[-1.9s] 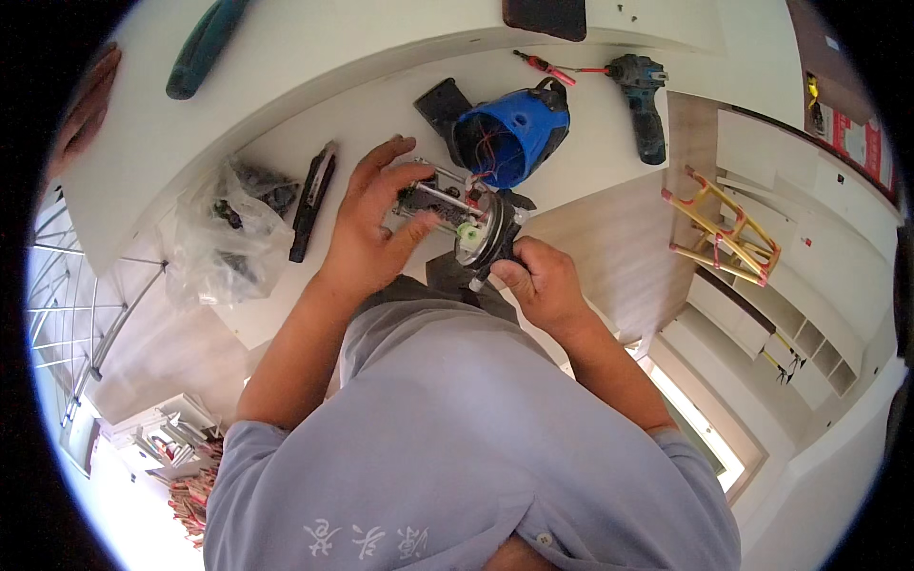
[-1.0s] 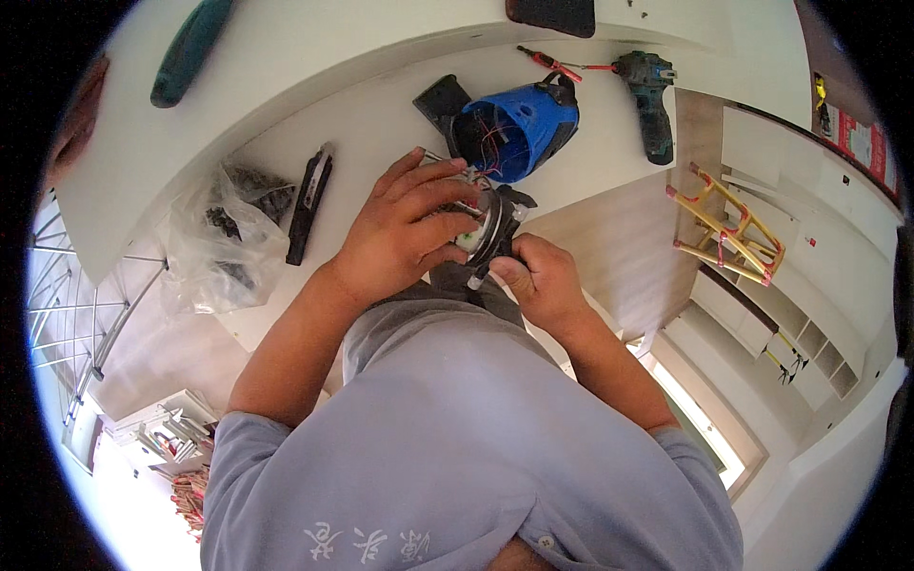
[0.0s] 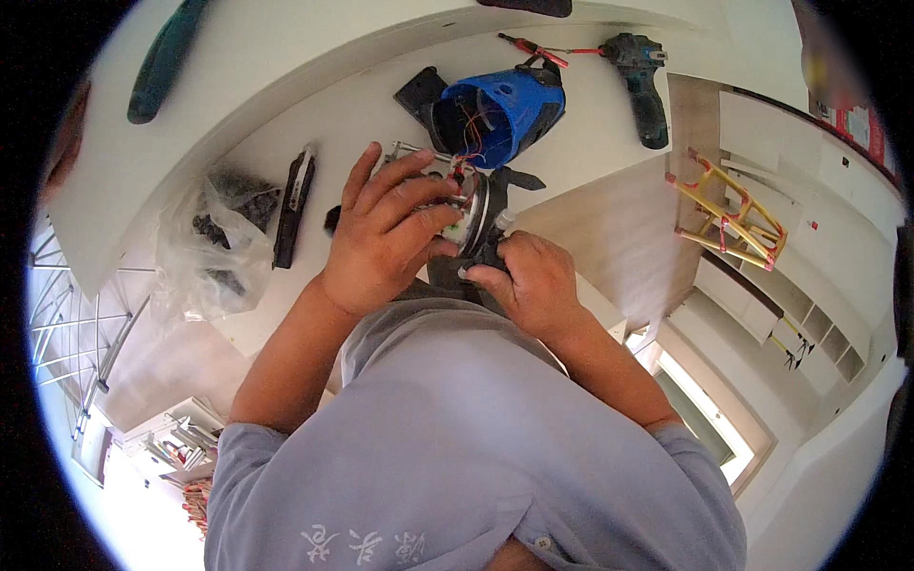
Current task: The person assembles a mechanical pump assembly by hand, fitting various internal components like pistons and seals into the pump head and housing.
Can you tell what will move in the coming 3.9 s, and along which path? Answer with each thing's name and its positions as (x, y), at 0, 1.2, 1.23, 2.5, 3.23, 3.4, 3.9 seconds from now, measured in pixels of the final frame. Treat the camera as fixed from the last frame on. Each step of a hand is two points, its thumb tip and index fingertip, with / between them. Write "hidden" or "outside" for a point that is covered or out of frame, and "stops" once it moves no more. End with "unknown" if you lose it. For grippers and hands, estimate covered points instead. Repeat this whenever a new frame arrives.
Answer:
left hand: (447, 250)/(452, 214) (423, 203)/(408, 142) (423, 198)/(412, 145) (398, 165)/(416, 168) stops
right hand: (465, 279)/(501, 263) (466, 284)/(504, 267) (465, 284)/(504, 267) (494, 200)/(470, 209) stops

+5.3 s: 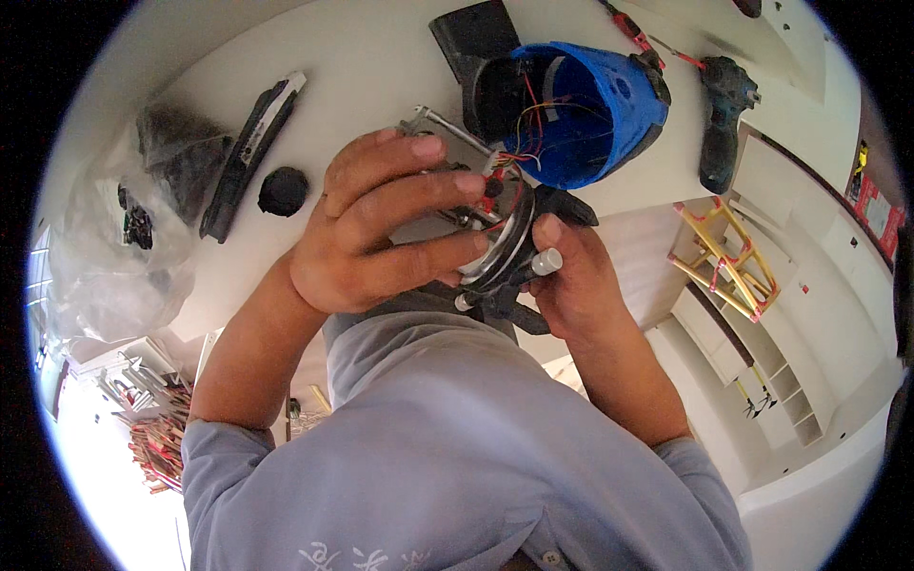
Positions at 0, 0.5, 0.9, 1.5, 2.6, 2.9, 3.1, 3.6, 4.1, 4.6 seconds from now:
metal mechanism assembly with round black base: (478, 226) (476, 221) (484, 228) (476, 228) (477, 217) (480, 225) (468, 225) (438, 218) (444, 195) (428, 202)
black pointed screw-in foot: (574, 210) (574, 225) (583, 270) (579, 251) (583, 232) (582, 236) (572, 233) (540, 145) (575, 197) (560, 184)
black pointed screw-in foot: hidden hidden hidden hidden hidden hidden hidden (487, 243) (484, 217) (474, 217)
black pointed screw-in foot: (524, 318) (498, 325) (498, 332) (498, 342) (490, 324) (488, 326) (486, 327) (396, 285) (392, 244) (372, 280)
left hand: (450, 272)/(473, 239) (452, 269)/(473, 240) (448, 281)/(463, 248) (450, 285)/(460, 232) (461, 278)/(482, 212) (463, 274)/(484, 216) (460, 273)/(477, 211) (402, 267)/(407, 165) (412, 232)/(433, 146) (396, 251)/(414, 155)
right hand: (544, 213)/(497, 193) (523, 257)/(491, 199) (490, 310)/(530, 205) (508, 286)/(514, 199) (522, 233)/(536, 180) (522, 247)/(534, 200) (536, 277)/(541, 210) (570, 298)/(558, 237) (567, 242)/(611, 228) (553, 211)/(602, 223)

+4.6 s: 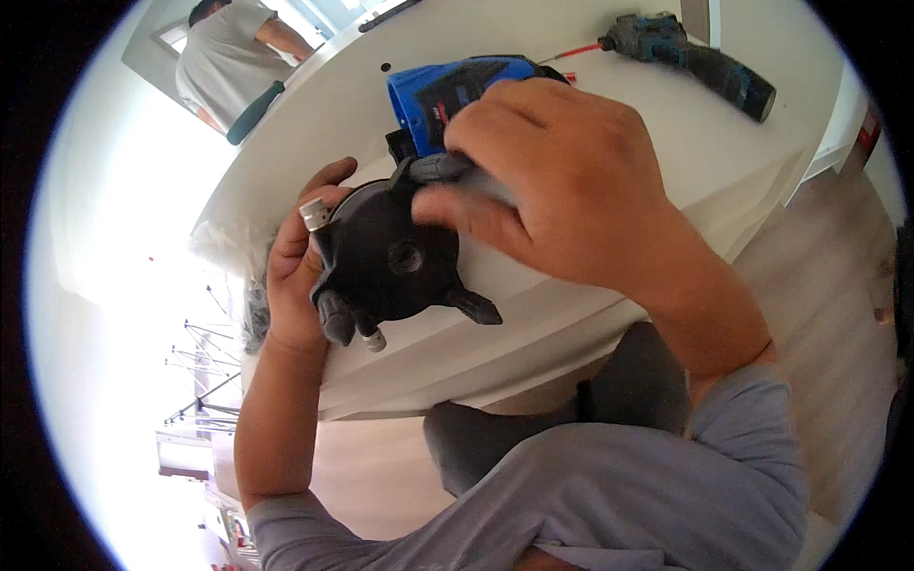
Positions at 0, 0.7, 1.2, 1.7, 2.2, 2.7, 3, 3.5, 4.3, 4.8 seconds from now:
metal mechanism assembly with round black base: (383, 250) (377, 254) (393, 242) (399, 238) (403, 233) (402, 232) (382, 251) (368, 277) (396, 244) (400, 247)
black pointed screw-in foot: (446, 167) (452, 162) (456, 159) (453, 165) (504, 193) stops
black pointed screw-in foot: (480, 308) (470, 310) (490, 298) (491, 294) (494, 291) (495, 291) (477, 301) (461, 321) (508, 273) (516, 256)
black pointed screw-in foot: (336, 318) (317, 324) (359, 297) (374, 287) (394, 263) (374, 271) (332, 323) (322, 372) (378, 325) (423, 328)
left hand: (319, 238)/(344, 192) (313, 241)/(327, 193) (323, 235)/(347, 188) (328, 231)/(349, 188) (341, 227)/(354, 187) (336, 227)/(348, 186) (311, 255)/(326, 204) (282, 291)/(315, 241) (321, 271)/(336, 212) (335, 280)/(345, 221)
right hand: (459, 194)/(450, 139) (436, 209)/(426, 161) (464, 175)/(437, 128) (460, 180)/(431, 145) (469, 180)/(471, 160) (539, 161)/(546, 147) (473, 328)/(502, 290) (469, 338)/(502, 309) (508, 288)/(524, 249) (512, 276)/(521, 230)

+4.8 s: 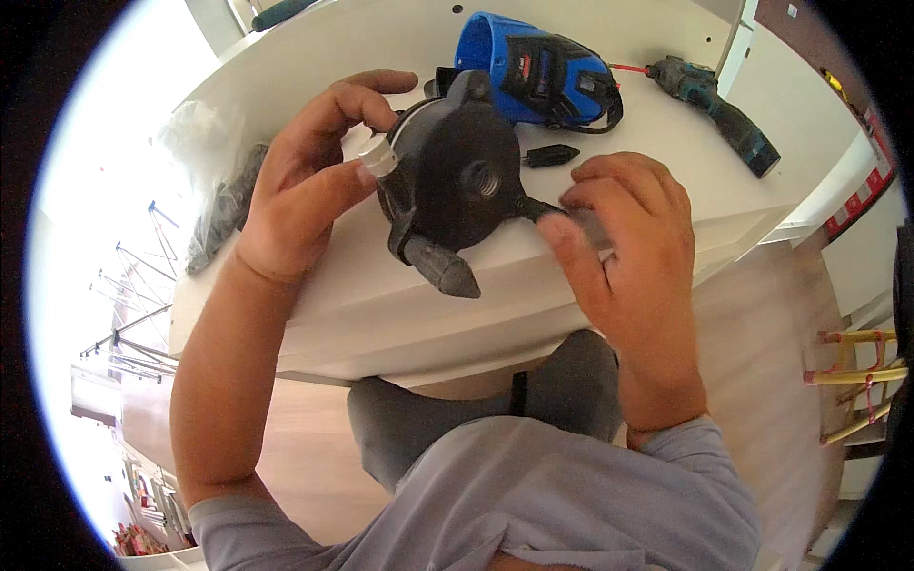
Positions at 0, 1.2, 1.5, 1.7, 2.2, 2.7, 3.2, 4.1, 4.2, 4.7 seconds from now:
black pointed screw-in foot: (554, 218) (569, 219) (561, 217) (568, 215) (606, 183) (598, 153) stops
black pointed screw-in foot: (446, 268) (463, 262) (459, 264) (455, 265) (439, 264) (461, 252) (500, 245) (508, 245) (503, 245) (516, 255)
left hand: (359, 186)/(389, 126) (381, 194)/(400, 136) (369, 205)/(397, 137) (367, 205)/(389, 141) (365, 189)/(386, 136) (385, 190)/(394, 131) (400, 176)/(406, 128) stops
right hand: (545, 237)/(570, 194) (549, 236)/(575, 205) (555, 232)/(576, 197) (559, 236)/(573, 200) (589, 188)/(607, 166) (459, 302)/(509, 253) (483, 271)/(492, 210) (495, 278)/(477, 251) (491, 283)/(475, 254) (526, 259)/(503, 265)

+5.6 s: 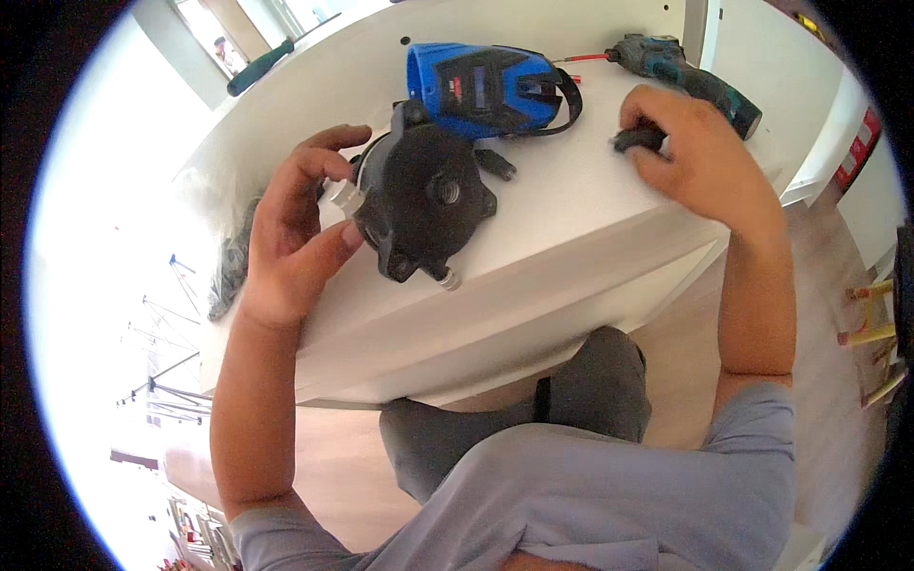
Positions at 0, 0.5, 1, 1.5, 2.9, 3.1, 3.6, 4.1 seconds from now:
metal mechanism assembly with round black base: (421, 193) (417, 195) (418, 194) (418, 194) (396, 190) (409, 174) (437, 156) (445, 166)
black pointed screw-in foot: (633, 138) (644, 108) (627, 97) (640, 113) (640, 113) (640, 113) hidden hidden
black pointed screw-in foot: (646, 138) (638, 115) (625, 104) (648, 122) hidden hidden hidden hidden
left hand: (359, 237)/(349, 176) (344, 235)/(331, 170) (299, 146)/(304, 114) (329, 184)/(336, 127) (375, 228)/(373, 144) (378, 212)/(366, 129) (393, 226)/(362, 110) (410, 275)/(369, 118)
right hand: (641, 148)/(638, 123) (648, 121)/(649, 94) (643, 109)/(634, 81) (533, 180)/(541, 157) (471, 251)/(378, 156) (501, 236)/(446, 107) (563, 227)/(558, 54) (572, 246)/(565, 66)

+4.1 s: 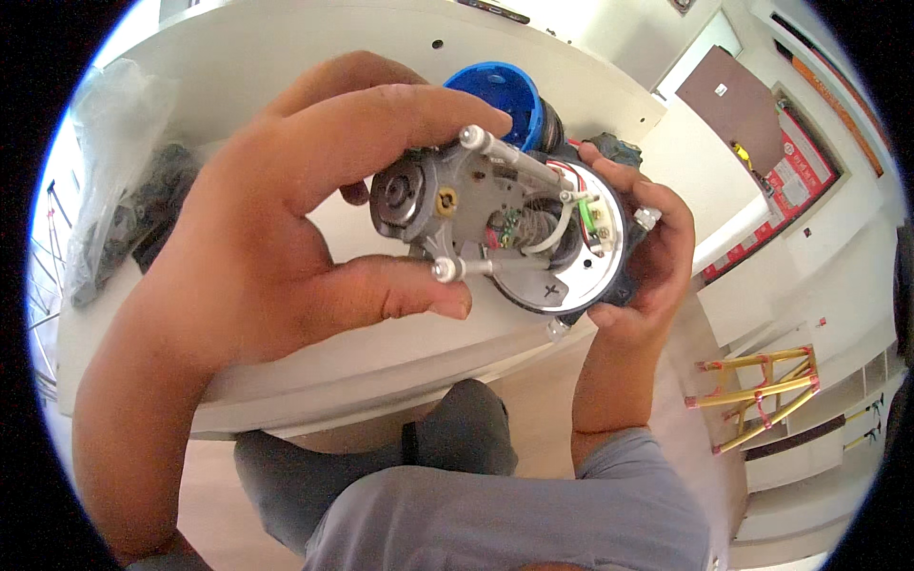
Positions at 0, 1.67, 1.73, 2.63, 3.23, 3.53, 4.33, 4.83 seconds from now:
metal mechanism assembly with round black base: (514, 221) (531, 220) (531, 220) (521, 249) (519, 211) (508, 198) (513, 229) (536, 227)
left hand: (445, 337)/(465, 123) (461, 319)/(507, 104) (479, 319)/(532, 97) (445, 367)/(475, 120) (457, 336)/(467, 60) (444, 328)/(446, 47) (446, 367)/(409, 54) (450, 313)/(424, 63)
right hand: (580, 327)/(636, 177) (591, 314)/(638, 167) (589, 315)/(638, 166) (594, 329)/(634, 175) (620, 308)/(636, 143) (627, 309)/(633, 143) (596, 330)/(622, 161) (567, 347)/(599, 173)

